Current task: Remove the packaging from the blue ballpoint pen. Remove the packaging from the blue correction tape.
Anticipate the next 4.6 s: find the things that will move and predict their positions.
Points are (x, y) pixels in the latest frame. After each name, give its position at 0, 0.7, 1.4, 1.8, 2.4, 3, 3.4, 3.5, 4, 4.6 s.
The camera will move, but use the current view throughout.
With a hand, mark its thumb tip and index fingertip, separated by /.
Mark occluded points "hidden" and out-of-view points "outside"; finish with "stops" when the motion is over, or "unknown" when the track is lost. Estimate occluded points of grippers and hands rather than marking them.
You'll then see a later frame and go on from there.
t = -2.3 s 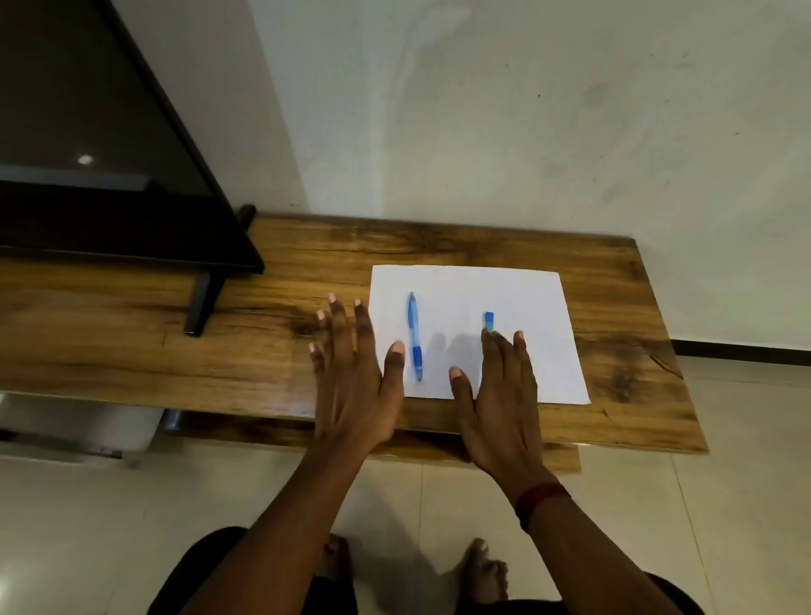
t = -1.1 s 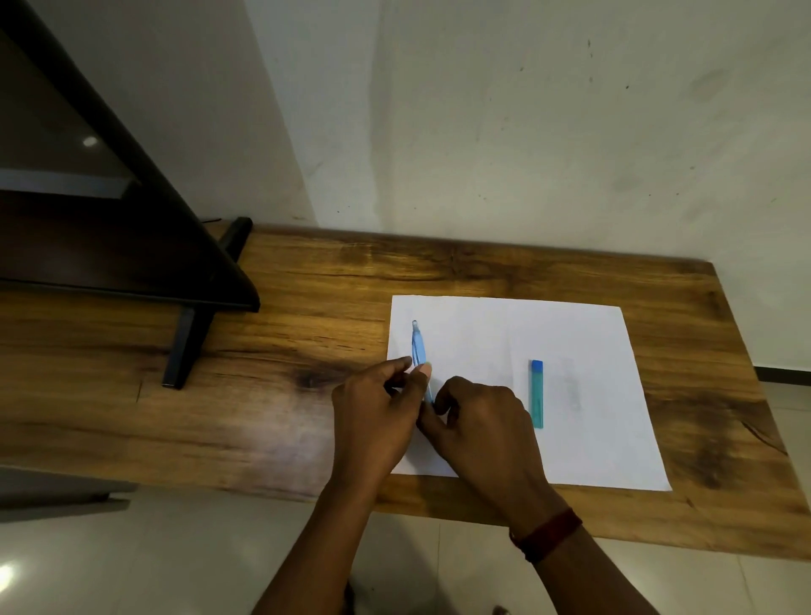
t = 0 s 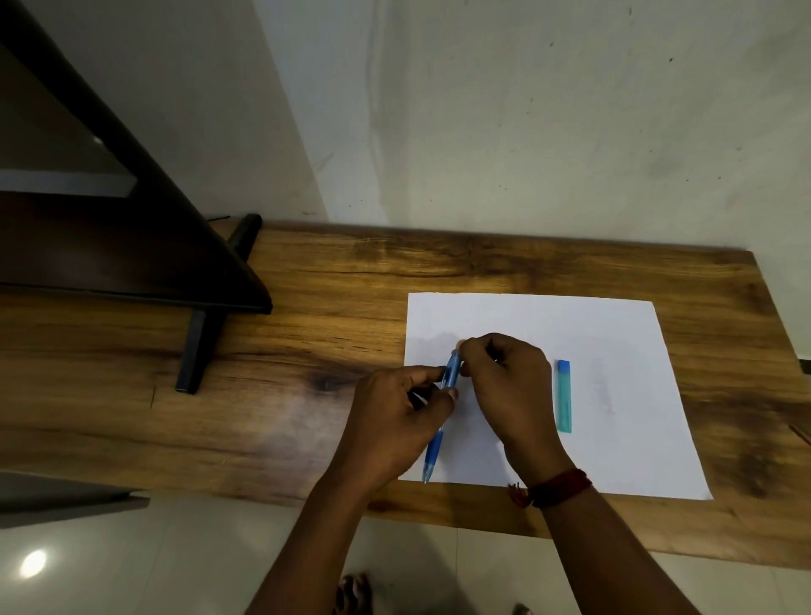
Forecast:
blue mechanical pencil: (442, 415) (388, 399) (435, 409) (432, 400) (436, 380) (517, 396) (532, 399) stops
teal pencil lead case: (564, 398) (564, 398) (564, 398) (564, 398) (564, 398) (564, 398) (564, 398) (564, 398) (570, 385) (532, 363)
tiny grey pencil eraser: hidden (406, 338) (463, 347) (461, 360) (458, 379) stops
dark blue lead case cap: (563, 365) (563, 365) (563, 365) (563, 365) (563, 365) (563, 365) (563, 365) (563, 365) (562, 367) (526, 329)
left hand: (450, 385)/(453, 365) (405, 373)/(400, 363) (454, 382)/(452, 357) (441, 366)/(436, 350) (437, 345)/(424, 337) (441, 315)/(441, 337) (434, 319)/(436, 331) (439, 322)/(441, 330) (482, 328)/(489, 335) (522, 339)/(523, 334)
right hand: (465, 336)/(457, 355) (439, 336)/(457, 347) (468, 332)/(460, 340) (478, 344)/(477, 350) (485, 340)/(488, 354) (483, 401)/(509, 419) (521, 378)/(549, 400) (555, 367)/(581, 381) (546, 379)/(575, 362) (521, 355)/(545, 329)

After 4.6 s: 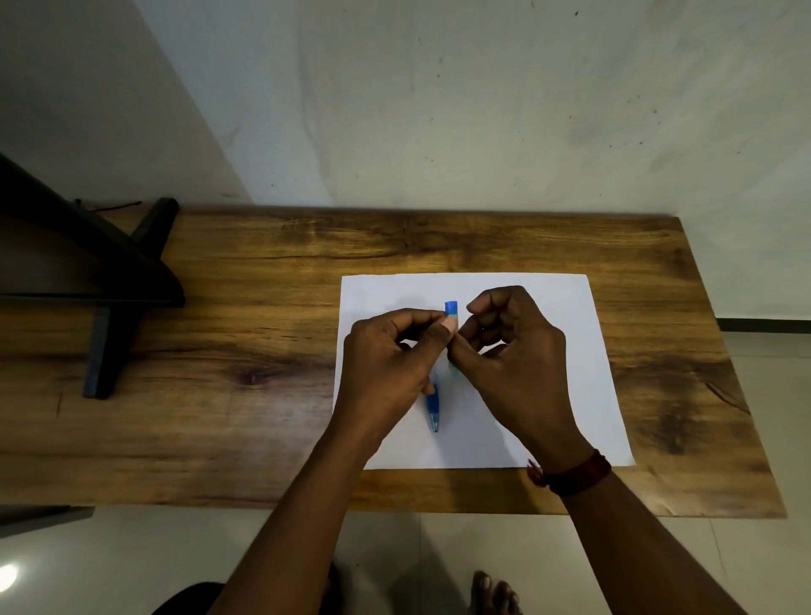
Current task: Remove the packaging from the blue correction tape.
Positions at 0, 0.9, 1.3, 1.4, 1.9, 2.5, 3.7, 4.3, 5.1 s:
teal pencil lead case: (452, 342) (432, 343) (447, 353) (454, 344) (445, 349) (447, 329) (422, 301) (475, 315) (487, 365)
left hand: (444, 318)/(446, 313) (440, 323)/(441, 322) (451, 324)/(451, 325) (453, 332)/(458, 331) (429, 323)/(435, 309) (427, 319)/(420, 306) (393, 290)/(386, 284) (467, 333)/(455, 334) (440, 326)/(432, 333)
right hand: (444, 335)/(468, 306) (533, 314)/(530, 312) (527, 326)/(531, 314) (488, 320)/(481, 313) (472, 331)/(466, 328) (477, 332)/(470, 321) (476, 336)/(472, 316) (496, 315)/(489, 312) (476, 351)/(486, 351)

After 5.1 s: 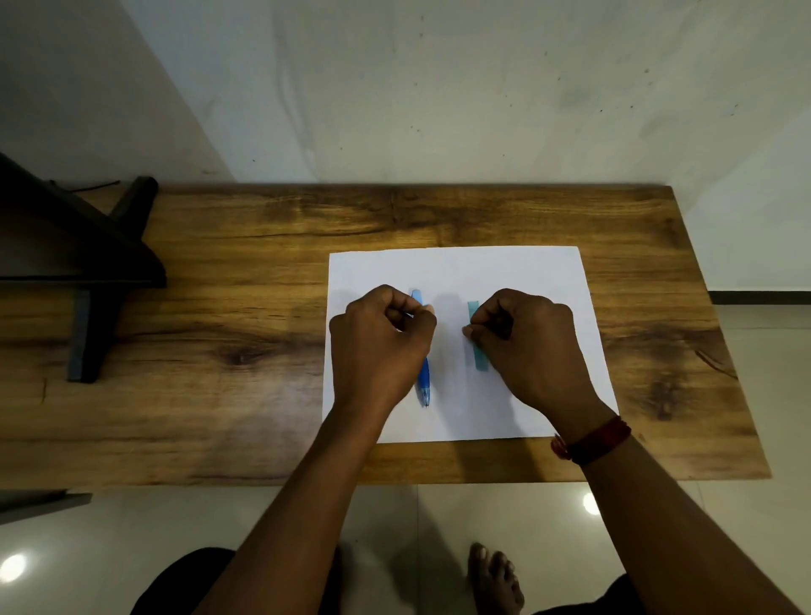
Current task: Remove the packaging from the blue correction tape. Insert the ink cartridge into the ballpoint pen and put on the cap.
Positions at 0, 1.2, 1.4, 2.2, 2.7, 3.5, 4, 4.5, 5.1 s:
blue mechanical pencil: (422, 361) (422, 361) (422, 361) (422, 361) (422, 361) (422, 361) (422, 361) (422, 361) (413, 342)
teal pencil lead case: (478, 337) (487, 338) (487, 338) (495, 299) (469, 302) (469, 301) (484, 298) (505, 333) hidden
dark blue lead case cap: hidden hidden (531, 319) (508, 297) (493, 282) (488, 287) (501, 271) (506, 301) hidden
left hand: (429, 300)/(422, 307) (387, 289)/(390, 294) (460, 303)/(454, 308) (493, 315)/(483, 316) (449, 310)/(447, 302) (450, 305)/(450, 302) (473, 302)/(464, 297) (388, 294)/(383, 312) (432, 330)/(414, 342)
right hand: (467, 325)/(476, 324) (490, 305)/(493, 289) (551, 302)/(551, 292) (522, 293)/(529, 294) (503, 286)/(500, 271) (502, 289)/(496, 278) (489, 282)/(501, 261) (506, 303)/(502, 282) (434, 356)/(437, 323)

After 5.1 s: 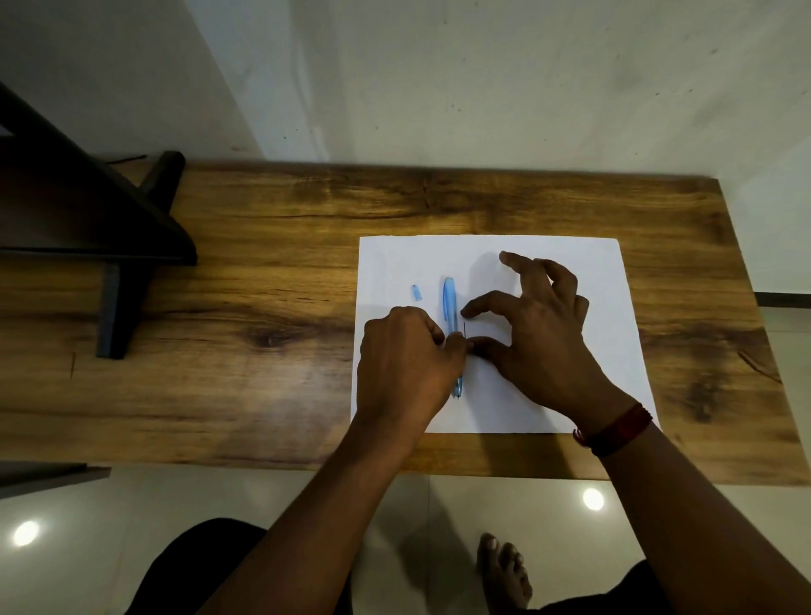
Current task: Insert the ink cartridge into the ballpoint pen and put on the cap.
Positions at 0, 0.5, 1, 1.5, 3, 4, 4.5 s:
blue mechanical pencil: (452, 332) (455, 332) (460, 335) (487, 354) (512, 347) (318, 281) (384, 327)
thin pencil lead: (465, 328) (464, 330) (476, 331) (536, 292) (539, 296) hidden hidden
left hand: (464, 320)/(444, 332) (466, 322)/(447, 335) (473, 320)/(449, 340) (468, 348)/(457, 352) (470, 346)/(455, 341) (354, 283)/(346, 282) (408, 326)/(402, 319)
right hand: (464, 347)/(468, 313) (465, 339)/(466, 317) (479, 331)/(482, 320) (543, 286)/(550, 284) (548, 290)/(554, 286) (412, 326)/(420, 312) (471, 268)/(464, 262)

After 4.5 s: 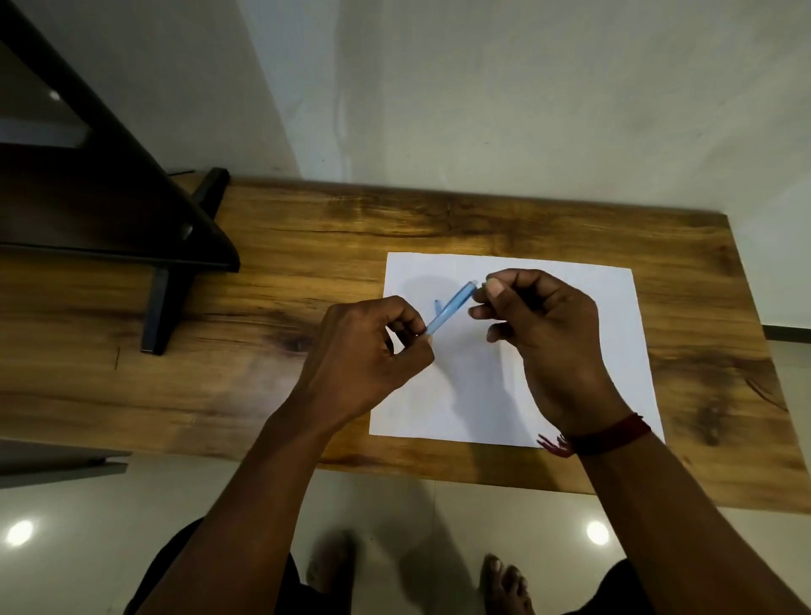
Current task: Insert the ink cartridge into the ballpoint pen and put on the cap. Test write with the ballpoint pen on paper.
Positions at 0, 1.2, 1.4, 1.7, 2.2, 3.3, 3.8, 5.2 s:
blue mechanical pencil: (427, 332) (430, 341) (414, 333) (379, 326) (386, 337) (454, 383) (549, 445) (722, 282)
small translucent blue pencil cap: (437, 306) (437, 306) (437, 306) (441, 304) (440, 285) (511, 356) (625, 423) outside
tiny grey pencil eraser: (480, 285) (483, 310) (466, 289) (412, 274) (429, 289) hidden hidden hidden
left hand: (433, 337)/(427, 331) (428, 352)/(421, 344) (410, 343)/(407, 336) (380, 335)/(379, 328) (391, 345)/(388, 338) (449, 399)/(444, 387) (511, 471)/(520, 446) (459, 382)/(459, 340)
right hand: (493, 286)/(486, 281) (491, 309)/(484, 304) (476, 287)/(469, 280) (438, 296)/(446, 285) (452, 280)/(445, 275) (522, 356)/(515, 349) (560, 466)/(544, 434) outside/(759, 269)

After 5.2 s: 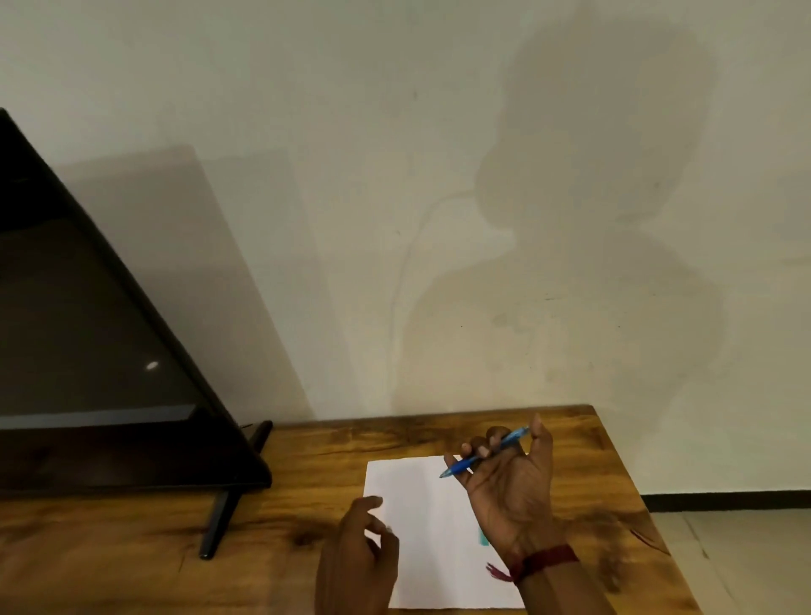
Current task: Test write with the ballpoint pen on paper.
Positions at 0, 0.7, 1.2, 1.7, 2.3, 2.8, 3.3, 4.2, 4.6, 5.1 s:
blue mechanical pencil: (485, 453) (456, 444) (477, 463) (478, 468) (480, 466) (481, 467) (476, 469) (482, 462) stops
small translucent blue pencil cap: (525, 430) (486, 415) (508, 437) (501, 431) (506, 431) (507, 435) (502, 437) (511, 432) stops
left hand: (391, 537)/(386, 506) (377, 453)/(371, 443) (392, 462)/(389, 458) (398, 467)/(394, 465) (402, 472)/(398, 470) (406, 473)/(400, 472) (403, 469)/(398, 468) (403, 463)/(397, 461) (399, 462)/(394, 461) (396, 462)/(390, 460)
right hand: (532, 418)/(494, 444) (492, 410)/(468, 441) (518, 425)/(489, 458) (507, 425)/(488, 460) (515, 425)/(490, 460) (514, 425)/(491, 460) (510, 427)/(487, 462) (520, 419)/(493, 455) stops

